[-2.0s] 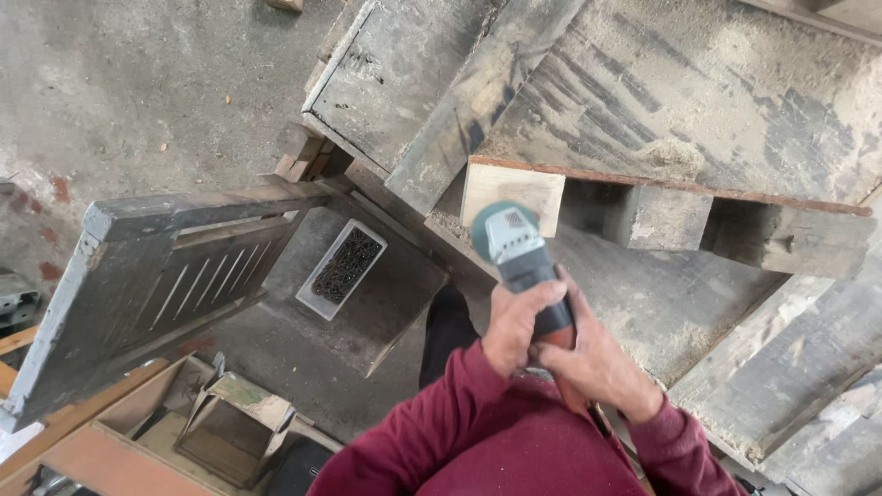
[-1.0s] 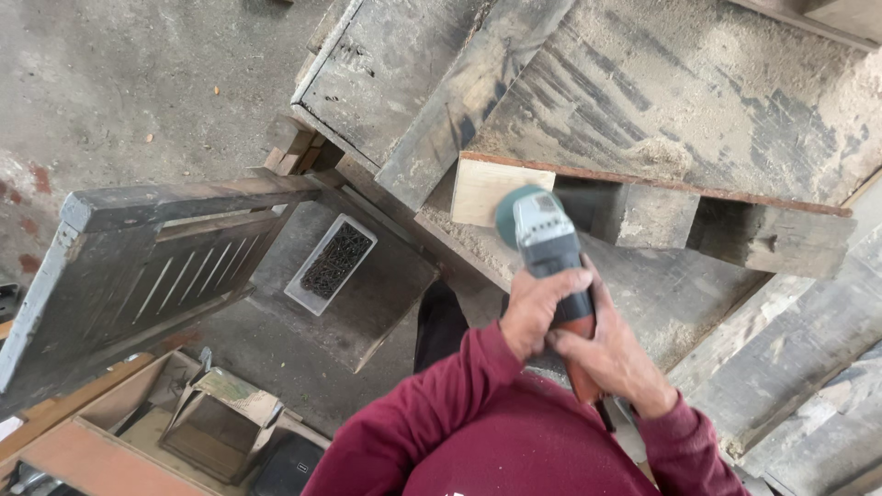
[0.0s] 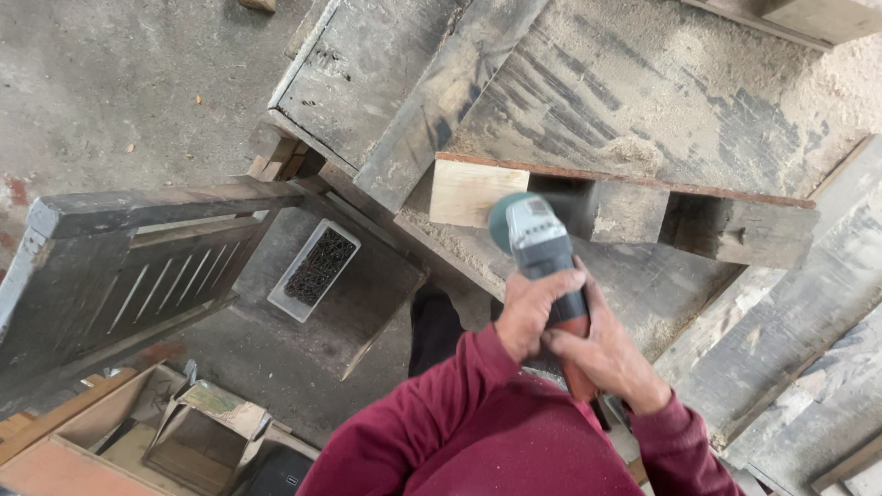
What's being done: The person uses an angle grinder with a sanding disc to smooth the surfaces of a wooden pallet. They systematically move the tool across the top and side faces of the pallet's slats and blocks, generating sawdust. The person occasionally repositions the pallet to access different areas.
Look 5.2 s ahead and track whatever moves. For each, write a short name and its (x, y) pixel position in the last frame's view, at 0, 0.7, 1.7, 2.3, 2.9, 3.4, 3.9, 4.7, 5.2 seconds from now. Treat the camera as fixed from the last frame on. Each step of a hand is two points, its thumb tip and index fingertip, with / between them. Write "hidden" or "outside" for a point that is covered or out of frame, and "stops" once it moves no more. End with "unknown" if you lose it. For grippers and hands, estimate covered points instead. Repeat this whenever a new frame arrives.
angle grinder with green sanding disc: (546, 263) (545, 282) (477, 285) (518, 279) (509, 297) (530, 283) (620, 324) (643, 279) (661, 274)
left hand: (577, 278)/(572, 265) (577, 295)/(572, 279) (506, 297)/(496, 276) (548, 302)/(540, 279) (533, 317)/(529, 294) (553, 304)/(553, 288) (649, 347)/(644, 329) (675, 298)/(669, 289) (696, 294)/(687, 284)
right hand: (553, 342)/(582, 260) (552, 357)/(576, 272) (494, 360)/(502, 275) (512, 354)/(543, 276) (501, 366)/(540, 289) (526, 362)/(568, 282) (602, 389)/(652, 321) (640, 355)/(676, 277) (665, 349)/(689, 273)

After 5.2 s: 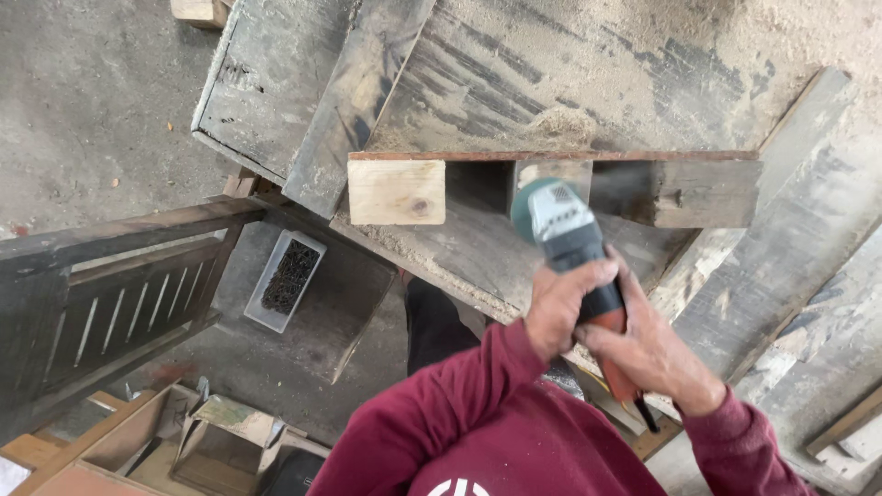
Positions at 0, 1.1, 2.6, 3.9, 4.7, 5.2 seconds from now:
angle grinder with green sanding disc: (576, 254) (578, 227) (585, 292) (614, 284) (601, 283) (595, 225)
left hand: (607, 271)/(605, 260) (610, 231)/(602, 221) (613, 297)/(608, 281) (646, 300)/(637, 283) (635, 294)/(626, 281) (628, 236)/(621, 225)
right hand: (583, 332)/(611, 248) (602, 301)/(608, 211) (610, 364)/(614, 272) (617, 351)/(642, 272) (615, 357)/(633, 272) (605, 299)/(631, 218)

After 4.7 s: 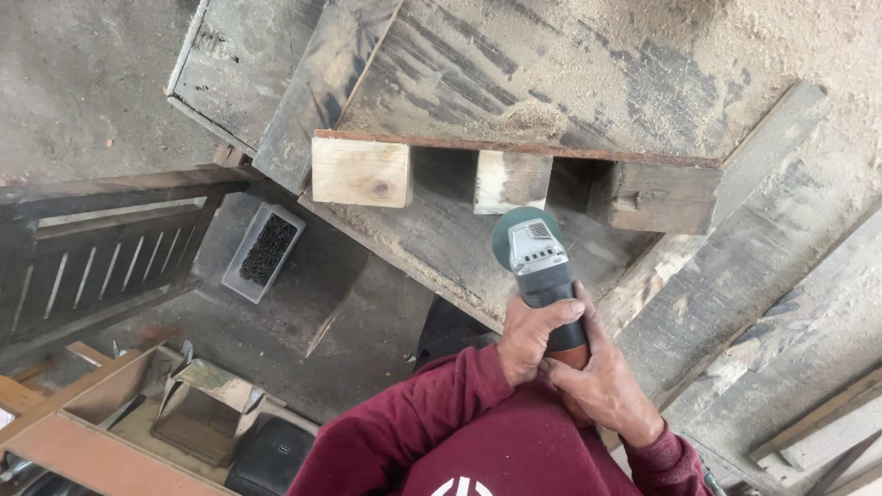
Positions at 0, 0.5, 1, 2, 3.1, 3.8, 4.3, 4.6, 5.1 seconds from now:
angle grinder with green sanding disc: (549, 289) (548, 230) (536, 264) (546, 244) (577, 241) (554, 229) (558, 240) (561, 278) (568, 305)
left hand: (576, 305)/(573, 290) (576, 246)/(574, 233) (565, 275)/(564, 262) (578, 262)/(574, 247) (607, 261)/(604, 246) (581, 250)/(580, 239) (586, 254)/(581, 242) (595, 291)/(592, 278) (601, 324)/(595, 304)
right hand: (552, 365)/(584, 282) (546, 307)/(587, 227) (534, 338)/(568, 249) (543, 319)/(585, 239) (574, 317)/(615, 238) (560, 310)/(592, 231) (561, 316)/(591, 232) (560, 350)/(597, 265) (566, 381)/(604, 292)

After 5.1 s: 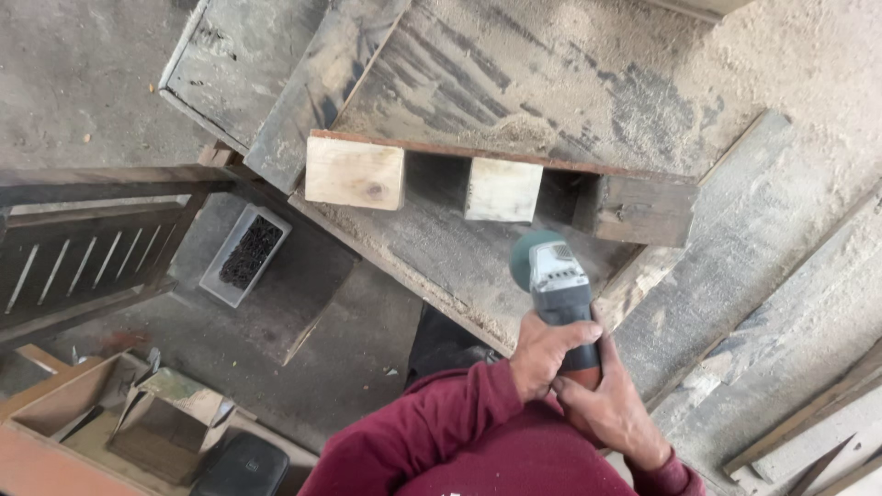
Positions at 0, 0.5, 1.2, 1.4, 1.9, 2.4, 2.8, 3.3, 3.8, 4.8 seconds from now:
angle grinder with green sanding disc: (564, 309) (514, 273) (502, 256) (501, 278) (523, 284) (528, 285) (573, 287) (662, 276) (671, 253) (724, 243)
left hand: (597, 328)/(590, 309) (539, 291)/(539, 277) (529, 270)/(525, 249) (529, 287)/(526, 269) (550, 302)/(548, 289) (554, 302)/(551, 283) (598, 308)/(595, 291) (688, 301)/(679, 290) (699, 275)/(690, 265) (756, 264)/(748, 253)
right hand: (561, 384)/(599, 297) (519, 351)/(552, 266) (514, 332)/(536, 243) (509, 349)/(528, 255) (530, 358)/(557, 276) (530, 361)/(561, 271) (570, 359)/(606, 280) (646, 339)/(692, 284) (656, 315)/(703, 262) (711, 309)/(760, 248)

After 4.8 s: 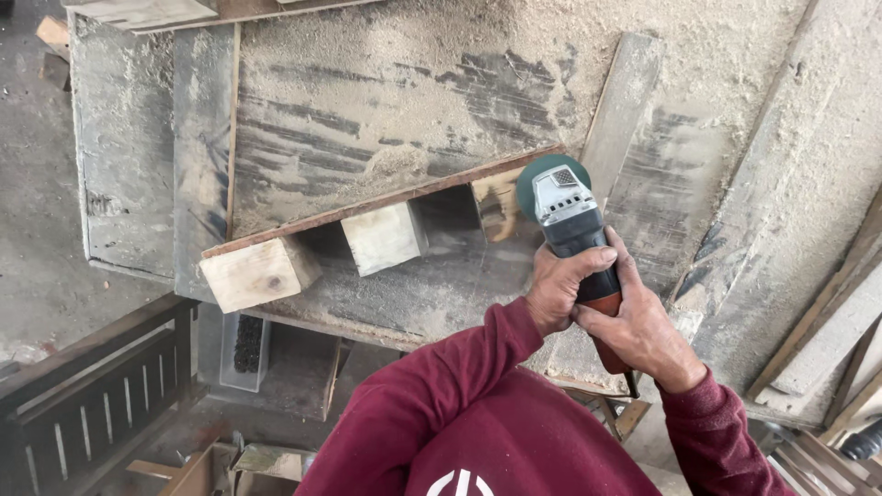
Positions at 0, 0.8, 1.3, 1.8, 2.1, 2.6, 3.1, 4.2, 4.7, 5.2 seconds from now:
angle grinder with green sanding disc: (576, 237) (545, 256) (580, 242) (513, 293) (513, 254) (529, 287) (573, 269) (597, 269) (593, 282) (558, 310)
left hand: (606, 252)/(604, 238) (573, 267)/(572, 255) (608, 260)/(602, 242) (541, 304)/(538, 289) (546, 279)/(543, 265) (560, 291)/(556, 271) (604, 285)/(595, 267) (632, 286)/(624, 271) (628, 300)/(623, 284) (589, 329)/(583, 312)
right hand: (581, 312)/(619, 226) (550, 327)/(582, 237) (575, 310)/(624, 233) (524, 366)/(550, 279) (523, 331)/(554, 248) (530, 347)/(562, 258) (568, 339)/(612, 263) (598, 342)/(632, 269) (591, 352)/(628, 282) (560, 382)/(594, 307)

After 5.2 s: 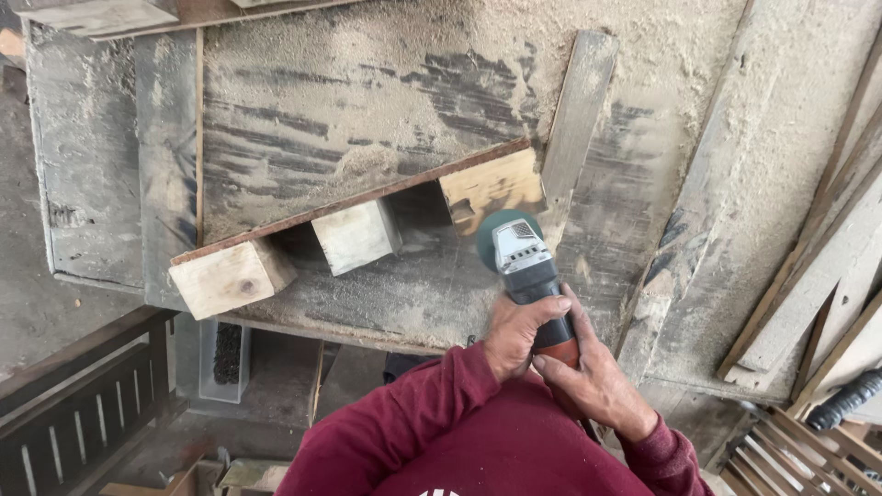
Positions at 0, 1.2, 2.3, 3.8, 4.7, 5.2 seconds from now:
angle grinder with green sanding disc: (533, 287) (581, 273) (575, 280) (537, 247) (539, 257) (583, 259)
left hand: (564, 302)/(558, 287) (612, 288)/(606, 273) (606, 295)/(602, 277) (565, 275)/(560, 262) (571, 266)/(566, 254) (617, 275)/(610, 263)
right hand: (538, 357)/(569, 281) (577, 338)/(613, 266) (573, 349)/(609, 274) (544, 327)/(575, 256) (546, 328)/(574, 252) (583, 331)/(614, 254)

